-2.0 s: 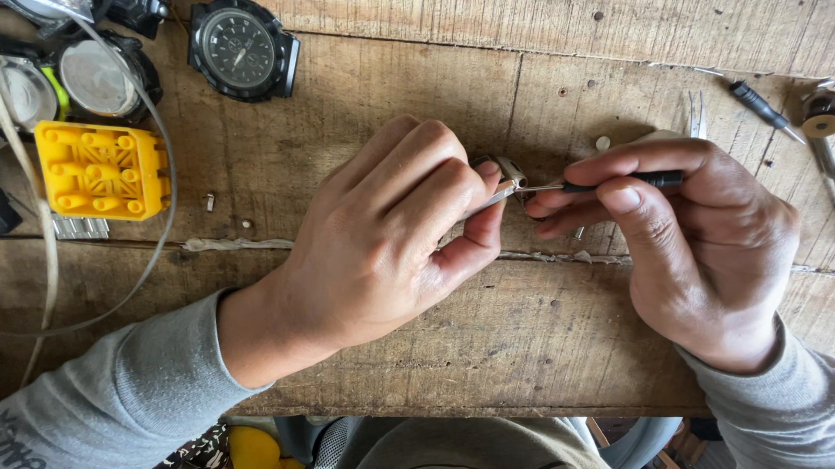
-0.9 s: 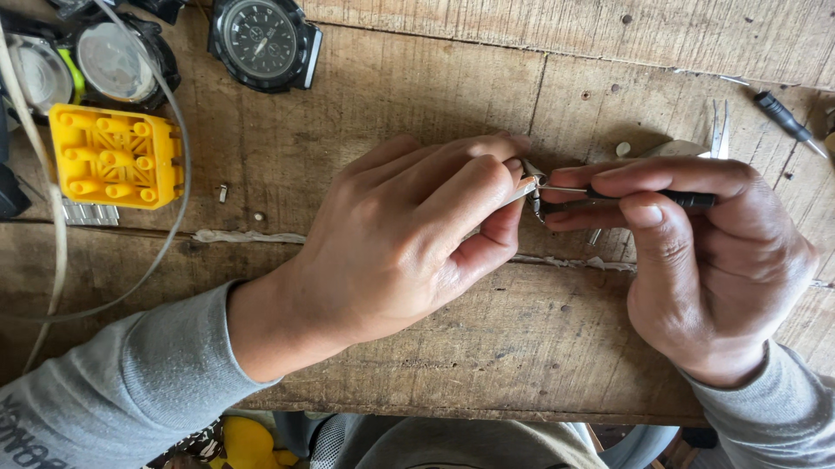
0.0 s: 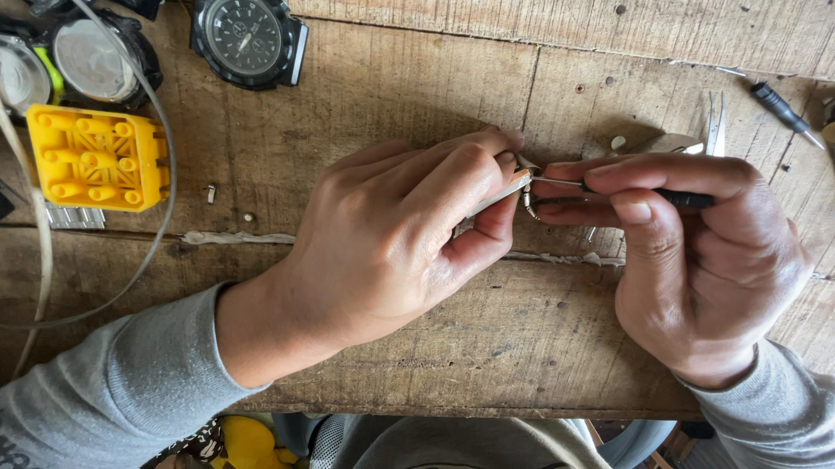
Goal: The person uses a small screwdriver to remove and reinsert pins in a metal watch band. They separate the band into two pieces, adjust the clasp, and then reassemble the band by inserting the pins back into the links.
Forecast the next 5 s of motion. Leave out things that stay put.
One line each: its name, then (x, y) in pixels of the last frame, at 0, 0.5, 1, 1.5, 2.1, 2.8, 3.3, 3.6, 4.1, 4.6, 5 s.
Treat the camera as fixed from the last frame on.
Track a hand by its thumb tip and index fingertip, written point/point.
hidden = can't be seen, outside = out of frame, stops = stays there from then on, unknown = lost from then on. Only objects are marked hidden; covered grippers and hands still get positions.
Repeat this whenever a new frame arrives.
silver metal wristwatch: (508, 189) (502, 190) (503, 193) (500, 192) (500, 191) (499, 190) (498, 189) (497, 189) (497, 190) (496, 189) (483, 196)
small black-handled screwdriver: (633, 193) (625, 195) (628, 190) (630, 187) (625, 192) (624, 190) (622, 192) (620, 193) (619, 192) (722, 210) (701, 214)
left hand: (506, 178)/(502, 188) (506, 186)/(506, 184) (512, 191)/(478, 207) (511, 190)/(479, 202) (507, 188)/(486, 193) (506, 184)/(486, 190) (508, 185)/(484, 193) (507, 185)/(487, 189) (510, 188)/(483, 191) stops
right hand: (631, 190)/(621, 173) (626, 195)/(615, 173) (624, 189)/(613, 172) (635, 188)/(617, 169) (630, 187)/(617, 174) (630, 184)/(620, 173) (628, 189)/(615, 176) (622, 191)/(614, 176) (612, 188)/(604, 176) (682, 170)/(667, 168) (543, 185)/(522, 171)

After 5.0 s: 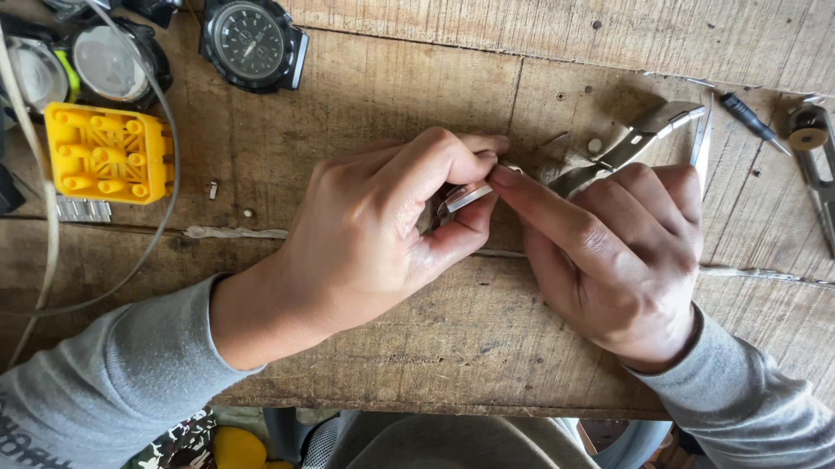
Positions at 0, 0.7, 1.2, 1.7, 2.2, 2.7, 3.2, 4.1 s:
silver metal wristwatch: (471, 195) (472, 168) (498, 151) (472, 119) (480, 133) (469, 120) (451, 108) (429, 83)
small black-handled screwdriver: (671, 213) (645, 220) (711, 189) (760, 132) (742, 139) (754, 104) (644, 139) outside
left hand: (487, 189)/(468, 185) (486, 189)/(481, 165) (482, 166)/(474, 148) (457, 114)/(443, 100) (456, 139)/(482, 90) (450, 119)/(463, 104) (427, 101)/(438, 79) (397, 72)/(404, 49)
right hand: (529, 188)/(509, 174) (587, 189)/(591, 178) (705, 175)/(657, 142) (771, 118)/(818, 109) (738, 144)/(708, 124) (764, 102)/(774, 78) (649, 148)/(665, 123) outside

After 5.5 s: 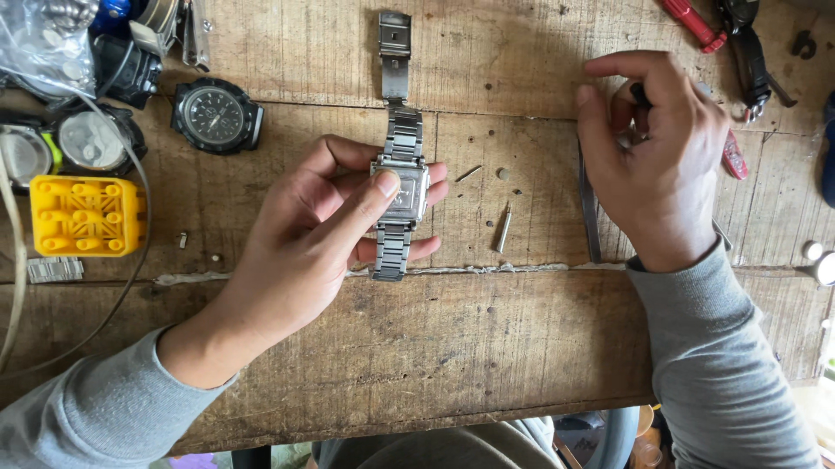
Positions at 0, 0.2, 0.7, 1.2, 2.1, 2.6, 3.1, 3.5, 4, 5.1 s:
silver metal wristwatch: (402, 191) (404, 195) (404, 211) (410, 218) (416, 221) (420, 231) (423, 237) (420, 236) stops
small black-handled screwdriver: (639, 95) (634, 96) (608, 96) (613, 117) hidden hidden hidden hidden hidden hidden
left hand: (384, 192)/(398, 177) (382, 200)/(396, 185) (390, 216)/(398, 209) (397, 219)/(408, 214) (403, 225)/(410, 219) (410, 232)/(419, 225) (412, 239)/(420, 232) (411, 235)/(419, 235) (408, 236)/(421, 234) (406, 225)/(417, 226)
right hand: (592, 85)/(593, 78) (578, 83)/(583, 89) (574, 84)/(587, 80) (582, 100)/(566, 91) (466, 218)/(472, 203) (461, 221)/(463, 206) (468, 229)/(465, 216) (468, 227)/(465, 214) (468, 230)/(466, 205) (464, 222)/(452, 210)

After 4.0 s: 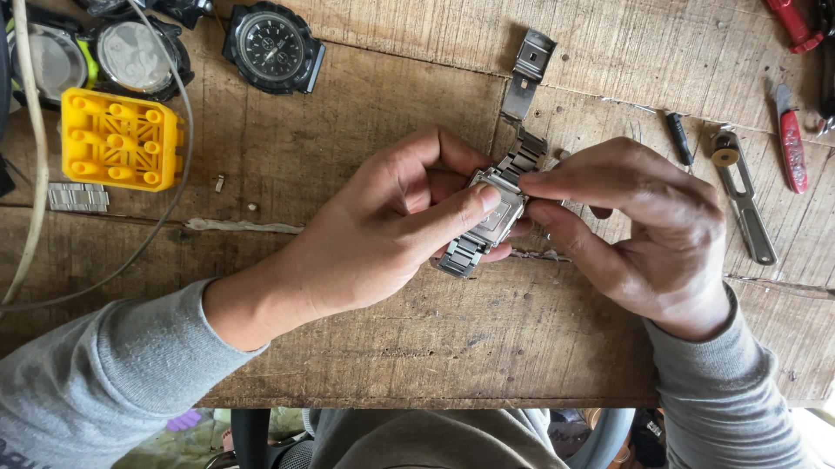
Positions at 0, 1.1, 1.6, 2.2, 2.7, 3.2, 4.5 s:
silver metal wristwatch: (498, 208) (492, 205) (483, 177) (477, 173) (481, 180) (485, 197) (480, 191)
small black-handled screwdriver: hidden hidden (625, 187) hidden hidden (553, 194) (572, 190)
left hand: (487, 206)/(496, 206) (484, 194)/(490, 198) (468, 170)/(482, 168) (470, 170)/(471, 167) (472, 177)/(480, 168) (480, 197)/(480, 190) (479, 185)/(485, 184)
right hand: (534, 209)/(543, 181) (534, 200)/(526, 185) (564, 183)/(567, 173) (502, 218)/(516, 214) (508, 206)/(524, 195) (523, 184)/(527, 176) (523, 184)/(526, 173)

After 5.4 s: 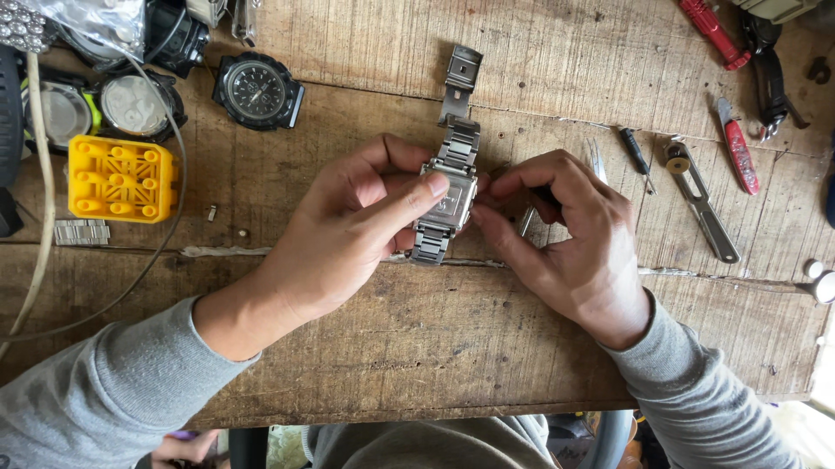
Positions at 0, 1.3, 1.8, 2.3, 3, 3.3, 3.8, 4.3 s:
silver metal wristwatch: (449, 197) (487, 219) (471, 210) (468, 201) stops
small black-handled screwdriver: (545, 195) (547, 204) (571, 197) (561, 208) hidden hidden hidden (555, 210)
left hand: (434, 190)/(440, 180) (465, 228)/(463, 224) (454, 217)/(449, 215) (457, 228)/(448, 224) (457, 233)/(437, 222) (459, 233)/(442, 224) (456, 234)/(445, 223) (460, 233)/(438, 226)
right hand: (479, 209)/(501, 192) (502, 220)/(500, 201) (519, 197)/(522, 185) (507, 211)/(514, 196) (496, 208)/(511, 212) (496, 207)/(514, 209) (498, 200)/(505, 201) (502, 206)/(517, 203)

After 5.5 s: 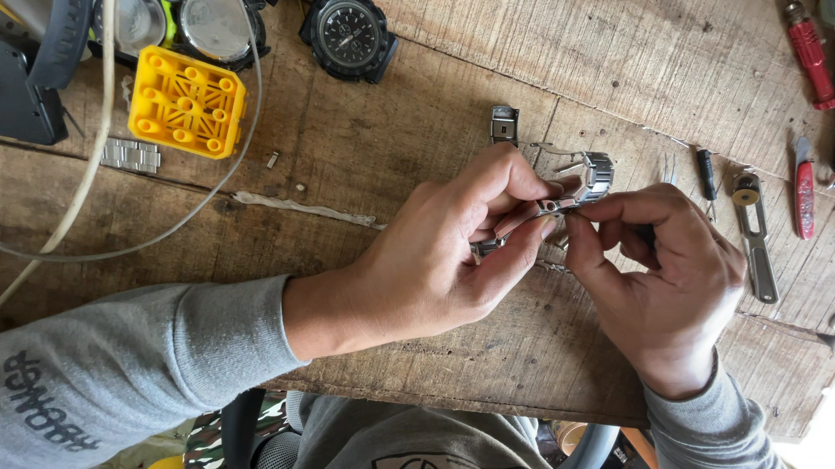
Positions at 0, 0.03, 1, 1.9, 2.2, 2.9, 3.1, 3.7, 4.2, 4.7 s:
small black-handled screwdriver: (645, 232) (644, 232) (637, 214) (639, 215) (647, 228) (645, 229) (644, 228) (644, 224) (643, 220) (636, 213)
left hand: (550, 232)/(532, 222) (551, 232)/(532, 222) (554, 234)/(550, 223) (563, 223)/(556, 216) (563, 224)/(553, 215) (557, 219)/(553, 214) (552, 210)/(551, 207) (553, 210)/(555, 204) (558, 224)/(556, 215) (558, 226)/(553, 216)
right hand: (578, 213)/(598, 218) (578, 213)/(598, 218) (582, 224)/(599, 206) (588, 216)/(599, 204) (583, 215)/(600, 205) (586, 206)/(602, 206) (586, 203)/(598, 200) (586, 208)/(596, 202) (587, 216)/(603, 213) (587, 213)/(600, 206)

